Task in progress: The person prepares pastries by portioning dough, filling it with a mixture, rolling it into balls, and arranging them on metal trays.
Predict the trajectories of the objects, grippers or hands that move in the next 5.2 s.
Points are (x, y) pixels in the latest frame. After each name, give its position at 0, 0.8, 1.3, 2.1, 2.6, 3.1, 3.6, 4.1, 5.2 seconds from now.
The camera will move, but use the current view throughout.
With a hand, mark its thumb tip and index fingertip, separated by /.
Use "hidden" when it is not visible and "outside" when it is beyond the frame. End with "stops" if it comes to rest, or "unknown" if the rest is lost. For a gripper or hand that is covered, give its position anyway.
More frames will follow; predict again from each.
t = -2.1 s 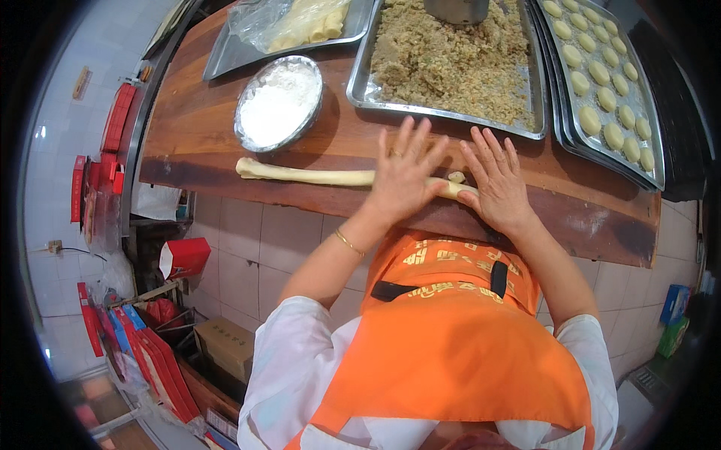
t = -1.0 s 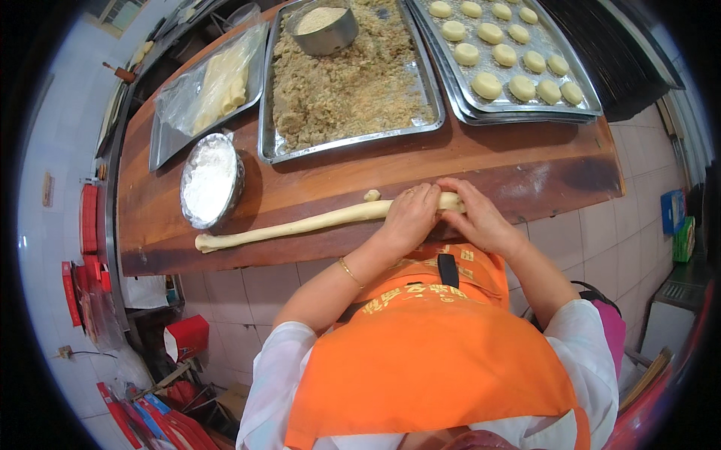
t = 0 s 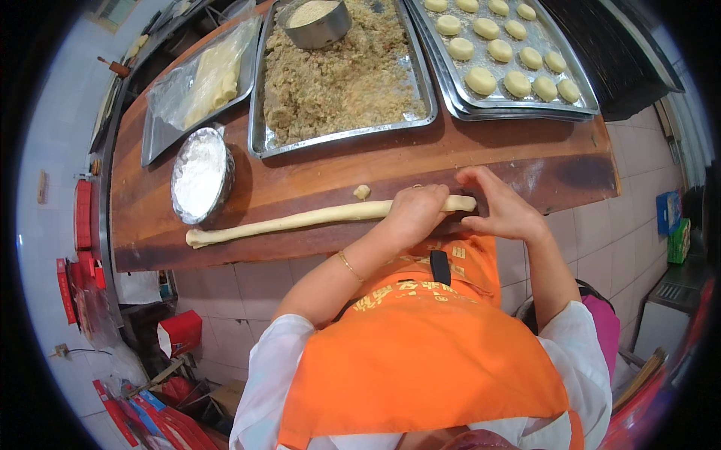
long dough rope: (333, 214) (323, 219) (325, 218) (302, 222) (313, 222) (304, 225) (311, 223) (310, 229) (310, 229)
dough portion (round pastry): hidden hidden hidden (388, 178) (405, 179) (397, 178) (397, 178) hidden (415, 179)
left hand: (446, 210)/(441, 199) (430, 219)/(424, 204) (443, 212)/(440, 207) (374, 210)/(371, 202) (404, 183)/(403, 177) (331, 233)/(331, 206) (339, 228)/(341, 204) (436, 161)/(440, 130) (416, 178)/(423, 143)
right hand: (466, 210)/(459, 180) (444, 208)/(450, 205) (457, 215)/(463, 215) (411, 184)/(410, 169) (429, 221)/(430, 208) (388, 225)/(390, 209) (416, 218)/(411, 202) (465, 176)/(464, 165) (468, 183)/(465, 173)

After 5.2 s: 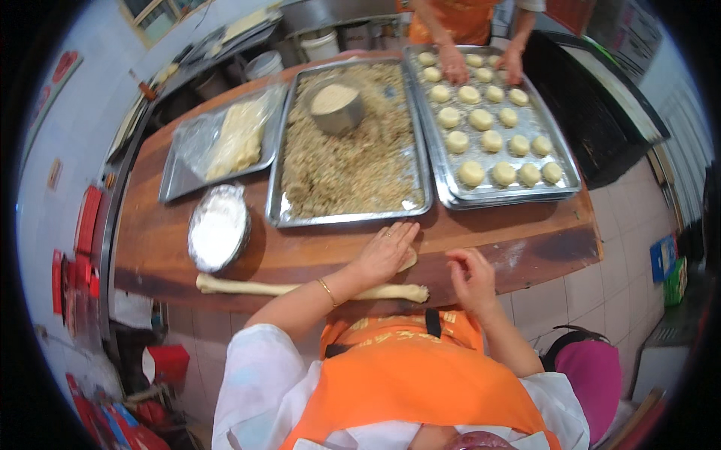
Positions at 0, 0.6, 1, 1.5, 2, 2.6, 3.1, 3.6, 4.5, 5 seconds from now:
dough portion (round pastry): (408, 259) (373, 247) (334, 253) (325, 242) (333, 261) (331, 267) (329, 272) (228, 232) (353, 187) (340, 171)
left hand: (409, 257)/(417, 227) (374, 243)/(371, 243) (334, 243)/(344, 232) (328, 234)/(332, 226) (328, 246)/(326, 239) (358, 269)/(372, 237) (321, 272)/(320, 260) (232, 222)/(232, 220) (346, 165)/(357, 160) (338, 168)/(345, 163)
right hand: (452, 263)/(450, 255) (376, 200)/(370, 185) (337, 199)/(333, 179) (354, 166)/(370, 166) (359, 173)/(371, 179) (354, 158)/(351, 167) (369, 156)/(368, 171) (399, 139)/(386, 145) (360, 184)/(352, 162) (348, 188)/(347, 171)

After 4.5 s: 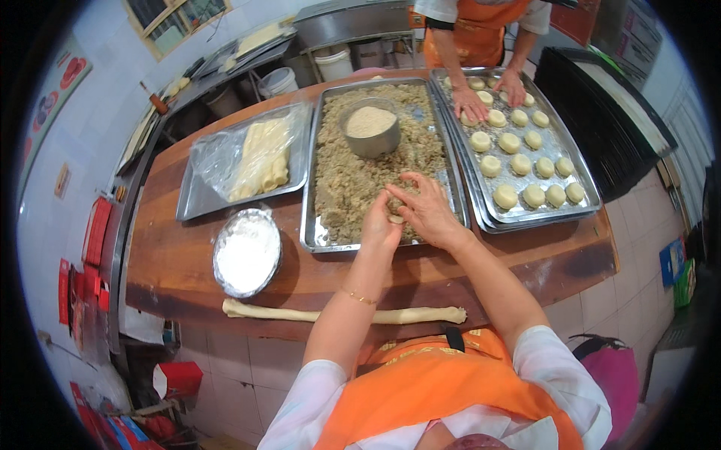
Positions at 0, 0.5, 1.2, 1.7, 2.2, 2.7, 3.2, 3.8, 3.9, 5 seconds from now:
dough portion (round pastry): (395, 210) (380, 195) (379, 212) (373, 212) (377, 209) (392, 214) (406, 222) (416, 229) (416, 234) (412, 250)
left hand: (385, 187)/(395, 182) (378, 190)/(383, 185) (357, 186)/(371, 186) (361, 191)/(376, 185) (363, 192)/(379, 187) (367, 194)/(392, 196) (383, 210)/(408, 197) (389, 225)/(418, 220) (392, 227)/(421, 222) (388, 245)/(420, 230)
right hand: (402, 208)/(394, 185) (390, 211)/(390, 195) (386, 205)/(382, 177) (381, 202)/(373, 180) (380, 210)/(366, 184) (390, 219)/(379, 185) (388, 237)/(384, 204) (405, 224)/(391, 197) (404, 231)/(389, 210) (412, 242)/(389, 235)

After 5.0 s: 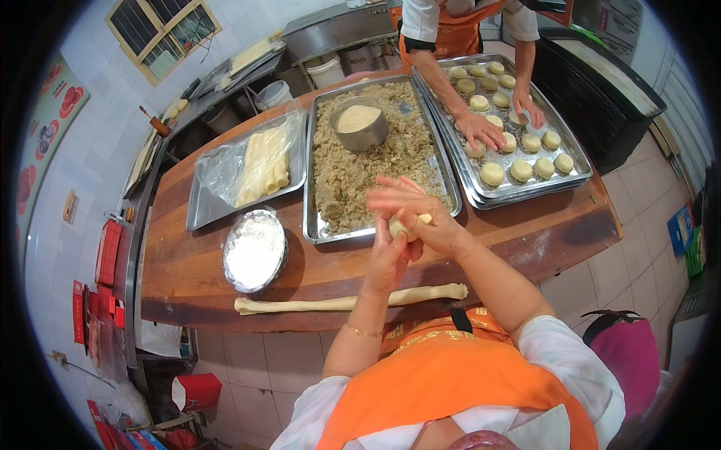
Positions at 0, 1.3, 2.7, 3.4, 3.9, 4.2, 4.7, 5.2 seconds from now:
dough portion (round pastry): (401, 227) (402, 239) (389, 257) (402, 264) (398, 270) (396, 274) (392, 281) (396, 281)
small dough scrap: (425, 218) (407, 222) hidden hidden hidden (426, 256) stops
left hand: (378, 224)/(408, 210) (382, 224)/(401, 207) (373, 236)/(392, 233) (406, 261)/(410, 252) (405, 235)/(400, 234) (401, 240)/(396, 236) (398, 290)/(401, 266) (408, 244)/(402, 234)
right hand: (397, 216)/(378, 214) (393, 217)/(376, 226) (397, 250)/(396, 243) (425, 266)/(420, 249) (407, 274)/(408, 256) (431, 269)/(429, 254) (422, 305)/(417, 290) (436, 279)/(435, 265)

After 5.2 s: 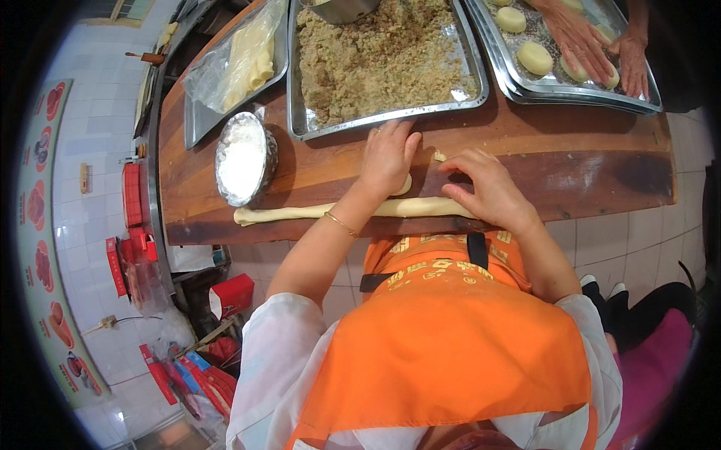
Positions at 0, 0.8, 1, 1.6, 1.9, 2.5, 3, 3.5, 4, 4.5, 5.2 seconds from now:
long dough rope: (356, 209) (356, 209) (356, 209) (356, 209) (356, 209) (356, 209) (356, 209) (358, 207) (346, 213) (353, 211) (342, 215)
dough portion (round pastry): (401, 183) (406, 181) (408, 178) (410, 181) (410, 178) (409, 172) (421, 172) (602, 166) stops
left hand: (417, 137)/(410, 123) (417, 132)/(411, 118) (417, 145)/(412, 123) (430, 144)/(420, 116) (433, 143)/(422, 112) (423, 184)/(405, 155) (385, 153)/(428, 145) (442, 216)/(440, 188) (434, 208)/(439, 193) (446, 204)/(446, 196) (447, 159)/(454, 148)
right hand: (449, 190)/(449, 171) (458, 194)/(458, 179) (467, 200)/(466, 187) (466, 205)/(466, 193) (464, 204)/(464, 193) (443, 189)/(440, 180) (425, 197)/(422, 146) (592, 164)/(609, 146) (444, 211)/(452, 188) (453, 211)/(465, 206) (490, 193)/(481, 162)

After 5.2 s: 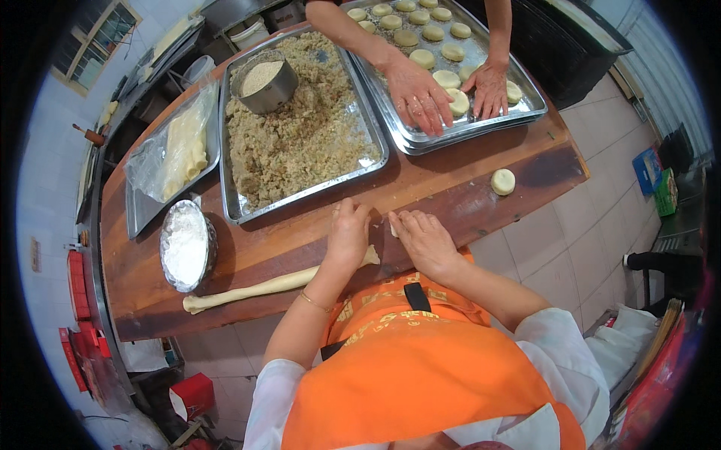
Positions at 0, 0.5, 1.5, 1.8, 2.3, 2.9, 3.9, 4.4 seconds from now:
dough portion: (395, 226) (406, 226) (414, 239) (415, 236) (418, 235) (413, 238) (408, 234) (411, 231)
left hand: (365, 219)/(369, 207) (364, 221)/(363, 217) (443, 200)/(436, 162) (443, 201)/(443, 164) (418, 226)/(422, 190) (406, 233)/(408, 220) (408, 222)/(417, 219) (410, 220)/(419, 218)
right hand: (409, 236)/(394, 212) (427, 227)/(412, 208) (478, 207)/(476, 182) (478, 212)/(475, 191) (465, 213)/(462, 196) (456, 211)/(452, 195) (451, 215)/(444, 199) (450, 216)/(445, 201)

